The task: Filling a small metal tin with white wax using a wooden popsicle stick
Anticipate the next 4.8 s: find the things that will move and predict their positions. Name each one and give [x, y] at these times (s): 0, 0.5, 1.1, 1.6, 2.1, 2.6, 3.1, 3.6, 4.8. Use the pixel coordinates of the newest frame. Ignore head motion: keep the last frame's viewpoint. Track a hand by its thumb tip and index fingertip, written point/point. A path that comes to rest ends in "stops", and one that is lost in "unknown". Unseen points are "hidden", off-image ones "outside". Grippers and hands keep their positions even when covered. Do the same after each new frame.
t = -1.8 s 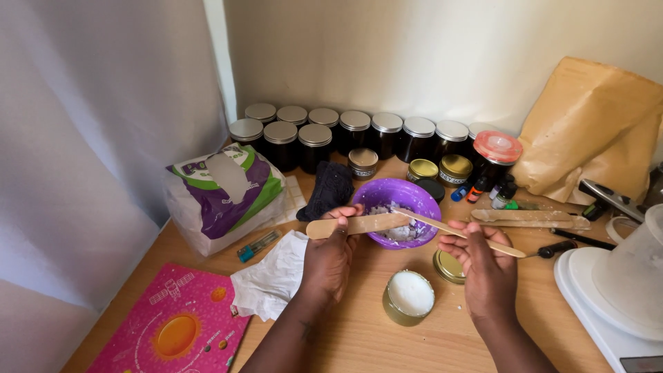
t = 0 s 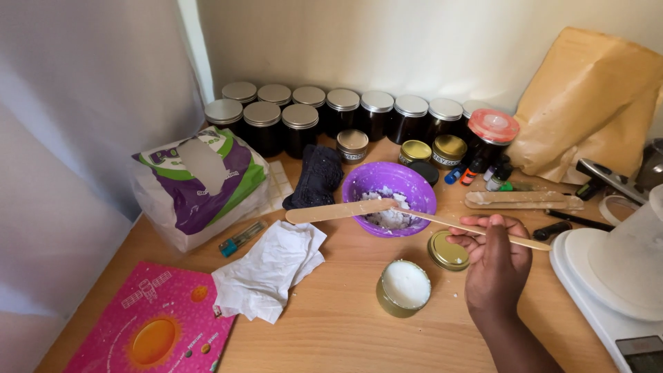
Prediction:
wooden popsicle stick: [472, 228] [476, 229] [507, 238] [517, 255] [507, 256] [506, 253] [500, 254] [490, 258] [516, 262]
small metal tin of white wax: [404, 288] [404, 288] [404, 288] [418, 306] stops
right hand: [498, 219]/[485, 225] [502, 219]/[490, 224] [572, 226]/[558, 213] [563, 220]/[530, 216] [540, 221]/[523, 226] [539, 216]/[527, 222] [536, 217]/[526, 222] [526, 219]/[514, 224] [555, 231]/[540, 238]

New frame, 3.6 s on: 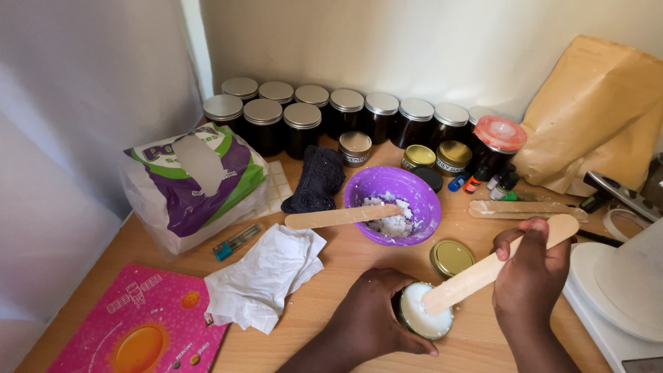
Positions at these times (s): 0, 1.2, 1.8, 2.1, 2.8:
wooden popsicle stick: [500, 264] [531, 269] [521, 267] [512, 266] [486, 268]
right hand: [539, 226]/[526, 230] [574, 240]/[557, 246] [570, 234]/[549, 246] [565, 233]/[540, 243] [539, 232]/[516, 240]

